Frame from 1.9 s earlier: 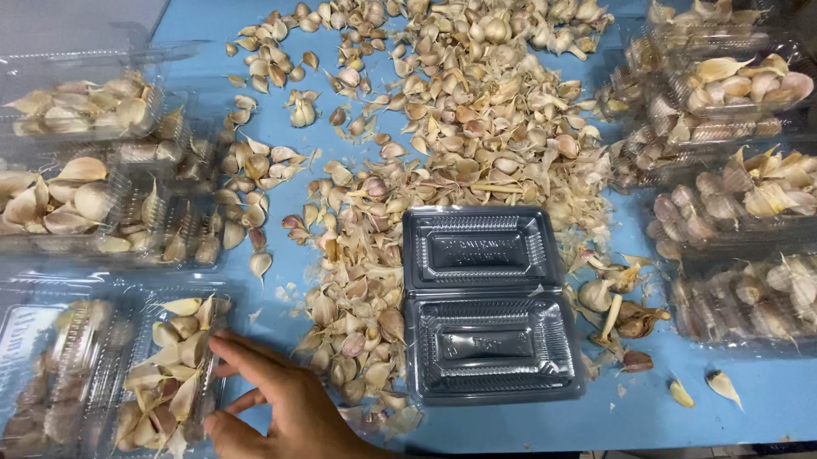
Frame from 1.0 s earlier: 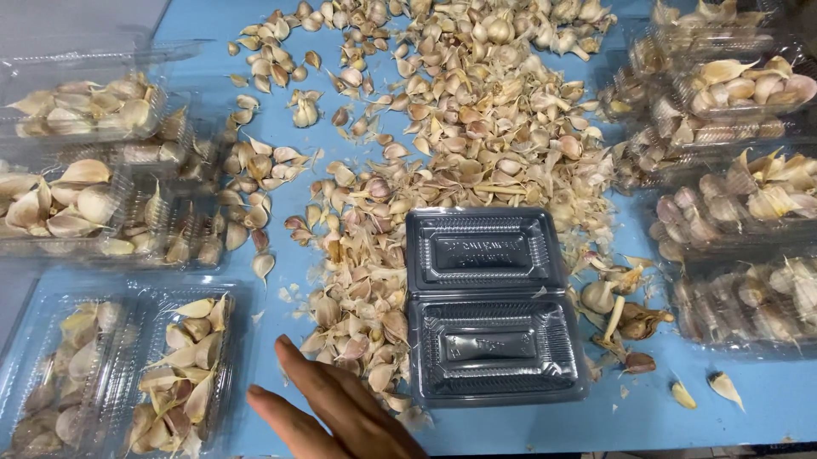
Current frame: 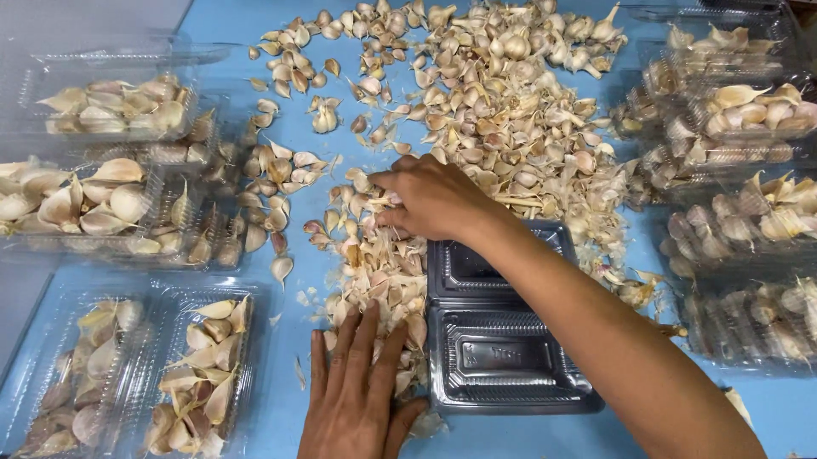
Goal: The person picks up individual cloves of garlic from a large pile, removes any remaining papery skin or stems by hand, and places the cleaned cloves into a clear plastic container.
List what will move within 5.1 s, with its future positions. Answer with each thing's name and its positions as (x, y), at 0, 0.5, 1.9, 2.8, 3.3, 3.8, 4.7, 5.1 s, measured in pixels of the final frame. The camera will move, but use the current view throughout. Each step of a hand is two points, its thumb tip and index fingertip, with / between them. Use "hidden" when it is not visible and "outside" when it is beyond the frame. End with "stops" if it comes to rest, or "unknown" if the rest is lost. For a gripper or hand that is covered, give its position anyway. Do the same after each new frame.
small garlic bulb piece: (324, 113) (324, 113) (454, 312) (508, 354) (502, 357) (446, 336) (434, 387) hidden
slender garlic clove: hidden hidden hidden hidden hidden (540, 336) (468, 353) (440, 337)
left hand: (426, 395)/(401, 325) (379, 344)/(381, 292) (454, 332)/(424, 286) (504, 355)/(505, 331) (493, 355)/(483, 331) (448, 336)/(452, 311) (465, 377)/(457, 326) (432, 354)/(432, 321)
right hand: (383, 220)/(370, 186) (357, 169)/(352, 158) (468, 340)/(484, 248) (524, 353)/(520, 325) (540, 361)/(531, 341) (552, 347)/(544, 325) (490, 358)/(483, 351) (509, 377)/(506, 372)

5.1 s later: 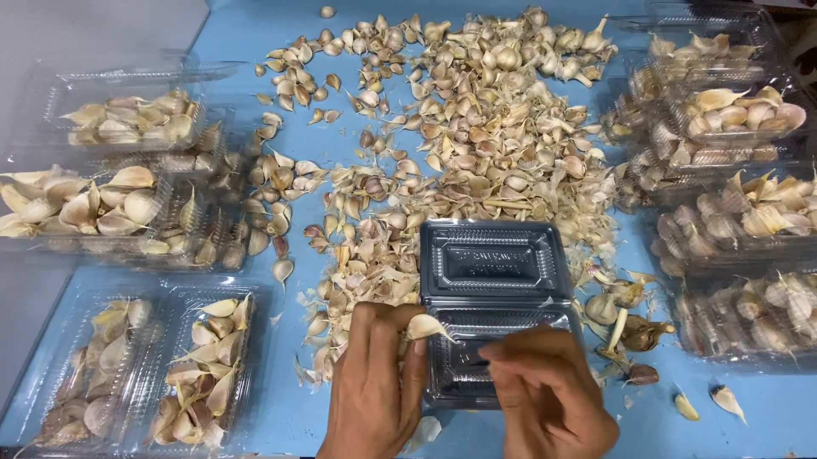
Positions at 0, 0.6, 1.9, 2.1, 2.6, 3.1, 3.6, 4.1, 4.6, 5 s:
small garlic bulb piece: hidden hidden (416, 350) (414, 347) (465, 375) (471, 407) (471, 402) (470, 391) (475, 379) (483, 380)
slender garlic clove: (426, 328) (456, 355) (459, 340) (448, 340) (447, 346) (446, 354) stops
left hand: (419, 343)/(420, 314) (447, 364)/(449, 343) (420, 355)/(416, 329) (419, 356)/(412, 331) (464, 378)/(457, 358) (479, 401)/(474, 378) (470, 397)/(467, 374) (480, 385)/(477, 369) (474, 376)/(471, 362) (483, 380)/(472, 359)
right hand: (488, 362)/(485, 358) (470, 382)/(472, 351) (473, 350)/(473, 347) (464, 350)/(464, 357) (478, 384)/(469, 346) (483, 404)/(473, 383) (485, 402)/(476, 379) (487, 394)/(473, 381) (495, 406)/(485, 395) (497, 397)/(502, 399)

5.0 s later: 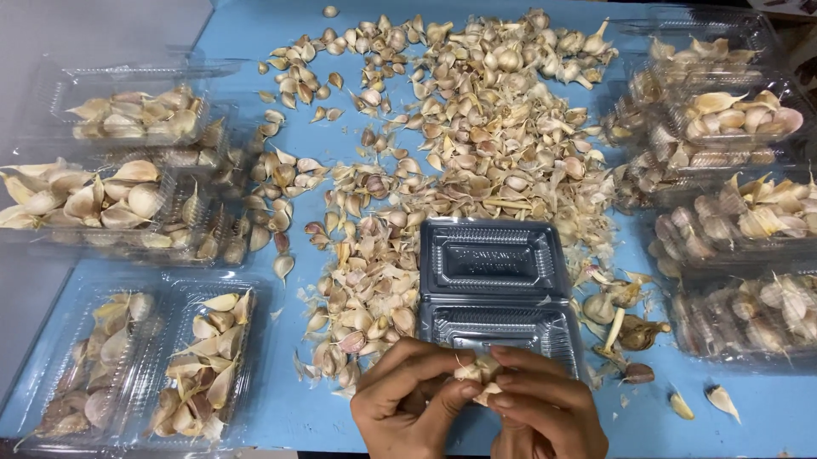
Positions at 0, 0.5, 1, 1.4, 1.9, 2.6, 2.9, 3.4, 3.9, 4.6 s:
small garlic bulb piece: (480, 377) (495, 388) (494, 388) (491, 407) (484, 408) (375, 389) (388, 425) (400, 421) (410, 416) (403, 408)
plump garlic clove: hidden hidden hidden hidden (504, 384) (446, 394) (449, 389) (451, 392) (469, 377) (480, 377)
left hand: (480, 377)/(469, 357) (488, 403)/(470, 377) (491, 396)/(475, 374) (488, 410)/(498, 394) (475, 415)/(471, 398) (345, 371)/(369, 387) (445, 417)/(442, 371) (457, 411)/(456, 365) (469, 393)/(470, 346) (466, 380)/(467, 369)
right hand: (494, 394)/(499, 396) (529, 403)/(530, 410) (521, 401)/(526, 403) (499, 401)/(493, 375) (525, 379)/(512, 363) (454, 393)/(429, 370) (463, 394)/(456, 361) (464, 390)/(473, 354) (487, 389)/(476, 370) (486, 394)/(489, 376)

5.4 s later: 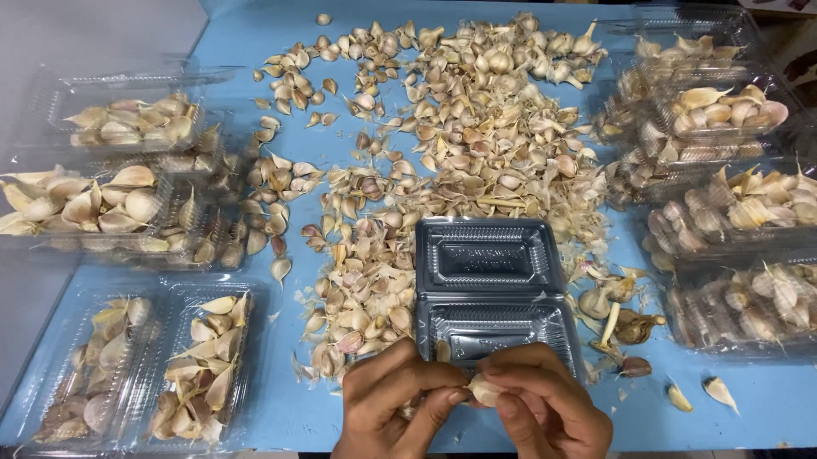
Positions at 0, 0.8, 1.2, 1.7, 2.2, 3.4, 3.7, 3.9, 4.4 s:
small garlic bulb piece: (408, 408) (414, 406) (387, 387) (404, 389) (401, 388) (407, 344) (431, 350) (439, 360) (474, 370)
plump garlic clove: (485, 390) (489, 389) (454, 364) (471, 362) (461, 348) hidden hidden hidden (466, 342)
left hand: (462, 386)/(469, 377) (462, 383)/(459, 386) (427, 360)/(428, 372) (445, 363)/(443, 379) (444, 365)/(441, 385) (421, 346)/(408, 318) (447, 356)/(446, 338) (457, 365)/(459, 342) (467, 377)/(474, 369)
right hand: (502, 395)/(487, 375) (518, 382)/(519, 381) (574, 342)/(580, 344) (471, 385)/(499, 369) (523, 350)/(541, 354) (464, 342)/(458, 325) (476, 356)/(468, 320) (462, 372)/(463, 354) (478, 390)/(488, 352)

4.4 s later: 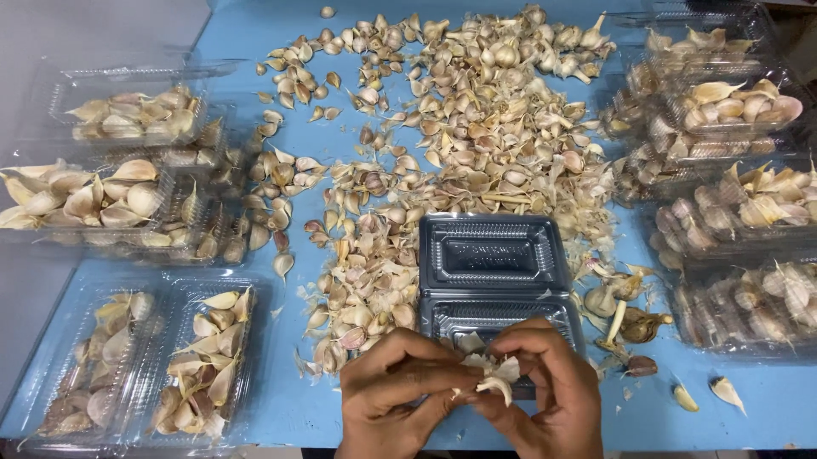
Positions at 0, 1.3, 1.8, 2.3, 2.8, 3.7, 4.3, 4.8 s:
small garlic bulb piece: (479, 371) (451, 364) (486, 374) (484, 379) (454, 370) (476, 380) (495, 361) (480, 333)
papery garlic skin and stem: (502, 377) (635, 299) hidden hidden hidden hidden hidden hidden
left hand: (472, 378)/(479, 370) (452, 372)/(452, 359) (480, 379)/(488, 366) (493, 394)/(489, 374) (439, 376)/(456, 355) (471, 389)/(470, 373) (424, 352)/(448, 349) (424, 353)/(436, 349)
right hand: (483, 392)/(492, 353) (626, 307)/(643, 271) (504, 388)/(506, 340) (510, 368)/(501, 372) (639, 292)/(646, 273) (487, 390)/(486, 376) (512, 363)/(513, 355) (498, 332)/(496, 324)

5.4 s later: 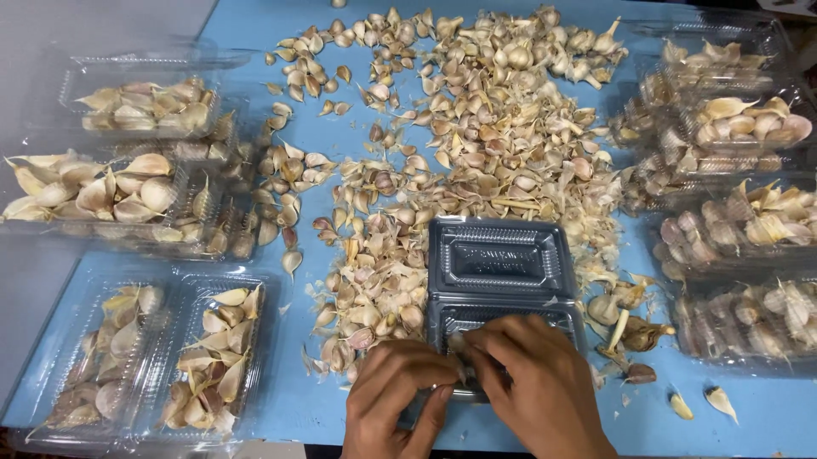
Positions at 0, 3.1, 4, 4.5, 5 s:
handful of garlic cloves: (304, 71) (308, 54) (366, 66) (419, 56) (433, 293)
right hand: (473, 348)/(469, 342) (304, 71)/(302, 49) (371, 78)/(355, 66) (393, 90)/(392, 80) (393, 331)/(408, 338)

